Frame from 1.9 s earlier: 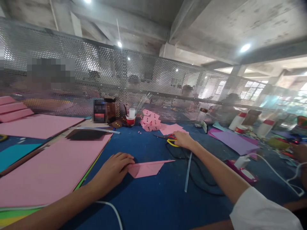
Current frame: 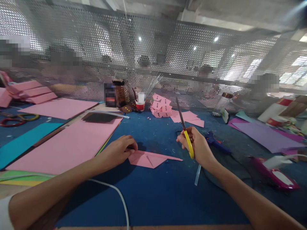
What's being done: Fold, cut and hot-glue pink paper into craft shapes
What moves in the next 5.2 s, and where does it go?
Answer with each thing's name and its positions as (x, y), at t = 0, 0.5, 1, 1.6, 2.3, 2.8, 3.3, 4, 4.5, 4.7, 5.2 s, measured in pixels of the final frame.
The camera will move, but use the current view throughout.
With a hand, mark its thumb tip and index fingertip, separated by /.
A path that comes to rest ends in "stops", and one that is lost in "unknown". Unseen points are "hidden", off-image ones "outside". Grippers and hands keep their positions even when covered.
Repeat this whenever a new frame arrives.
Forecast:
folded pink paper shape: (149, 159) (143, 141) (156, 147) (154, 156) (147, 149) (139, 138) (152, 155) (137, 135) (136, 134) (138, 137) (138, 139)
red and yellow handled scissors: (186, 132) (192, 127) (181, 140) (175, 145) (175, 147) (174, 152) (178, 149) (174, 157) (174, 160) (173, 160) (172, 162)
left hand: (130, 150)/(135, 152) (131, 140)/(133, 141) (150, 150)/(149, 147) (158, 160)/(152, 159) (149, 153)/(143, 153) (141, 143)/(136, 144) (155, 160)/(151, 159) (140, 142)/(134, 143) (139, 140)/(135, 140) (141, 141)/(139, 143) (143, 143)/(141, 144)
right hand: (177, 136)/(182, 135) (182, 132)/(187, 131) (168, 145)/(175, 142) (162, 152)/(171, 147) (162, 152)/(169, 150) (162, 157)/(168, 158) (158, 155)/(171, 151) (163, 161)/(170, 162) (165, 167)/(176, 167) (165, 169)/(176, 168) (162, 170)/(176, 172)

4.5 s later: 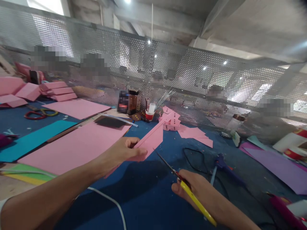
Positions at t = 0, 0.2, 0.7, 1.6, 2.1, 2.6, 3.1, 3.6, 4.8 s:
folded pink paper shape: (146, 146) (148, 149) (148, 152) stops
left hand: (149, 153)/(144, 152) (152, 155)/(148, 156) (153, 157)/(150, 157) (152, 161)/(151, 161) (152, 162)/(150, 163) (152, 163)/(150, 162) (152, 162)/(151, 162) (153, 162)/(150, 162) (153, 162)/(152, 161)
right hand: (172, 189)/(183, 191) (172, 190)/(183, 192) (170, 192)/(184, 198) (170, 190)/(185, 196) (170, 189)/(185, 197) (170, 190)/(185, 197) (170, 191)/(186, 198) (170, 188)/(186, 198) (170, 187)/(187, 196)

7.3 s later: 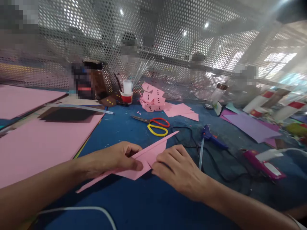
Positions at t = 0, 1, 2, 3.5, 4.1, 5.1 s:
folded pink paper shape: (141, 162) (141, 168) (144, 169) stops
left hand: (145, 170)/(148, 165) (144, 173)/(146, 167) (134, 187)/(151, 177) (133, 186)/(150, 177) (130, 185)/(151, 177) (128, 185)/(150, 177)
right hand: (157, 169)/(155, 168) (156, 173)/(156, 174) (155, 170)/(157, 175) (158, 168)/(157, 171) stops

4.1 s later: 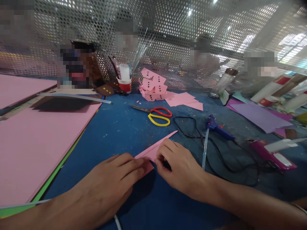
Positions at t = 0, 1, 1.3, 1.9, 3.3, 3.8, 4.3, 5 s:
left hand: (131, 176)/(153, 167) (129, 176)/(152, 167) (129, 176)/(151, 168) (129, 177)/(152, 169) (127, 179)/(153, 167) (130, 176)/(153, 166) (128, 179)/(151, 168) (125, 181)/(150, 170)
right hand: (160, 158)/(160, 161) (160, 158)/(160, 161) (160, 158)/(160, 162) (161, 157)/(161, 161) (161, 162)/(156, 164) (163, 168)/(160, 168) (164, 168)/(160, 167) (159, 166)/(152, 163)

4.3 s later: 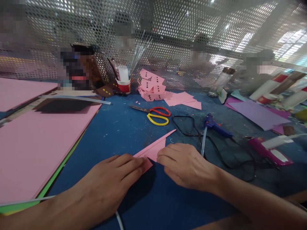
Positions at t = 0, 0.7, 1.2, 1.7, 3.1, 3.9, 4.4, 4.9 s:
folded pink paper shape: (145, 158) (144, 158) (145, 158) (145, 158) (146, 157) (150, 154) (149, 158) (150, 163)
left hand: (128, 176)/(150, 165) (125, 178)/(149, 167) (125, 178)/(149, 167) (123, 180)/(148, 167) (133, 172)/(153, 167) (135, 167)/(145, 166) (140, 169)/(141, 165) (140, 167)/(144, 161)
right hand: (163, 165)/(159, 164) (158, 164)/(151, 161) (157, 157)/(156, 156) (155, 156)/(157, 157) (161, 159)/(152, 155) (164, 145)/(162, 143) (163, 149)/(166, 153) (161, 152)/(169, 161)

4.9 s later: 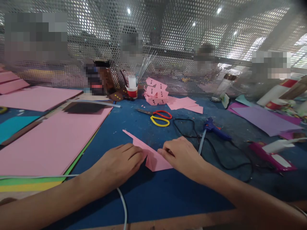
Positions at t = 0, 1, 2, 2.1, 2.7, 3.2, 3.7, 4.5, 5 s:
folded pink paper shape: (150, 157) (150, 162) (147, 164) stops
left hand: (141, 159)/(145, 156) (140, 157)/(140, 160) (137, 156)/(137, 161) (137, 156)/(137, 161) (137, 156)/(136, 160) (137, 156)/(137, 160) (135, 157)/(134, 160) (137, 156)/(137, 158) (133, 159)/(141, 161)
right hand: (160, 149)/(168, 157) (156, 155)/(151, 155) (145, 158)/(147, 157) (145, 158)/(147, 157) (146, 157)/(146, 156) (146, 157)/(145, 156) (147, 156)/(147, 155) (150, 156)/(147, 154) (151, 156)/(146, 153)

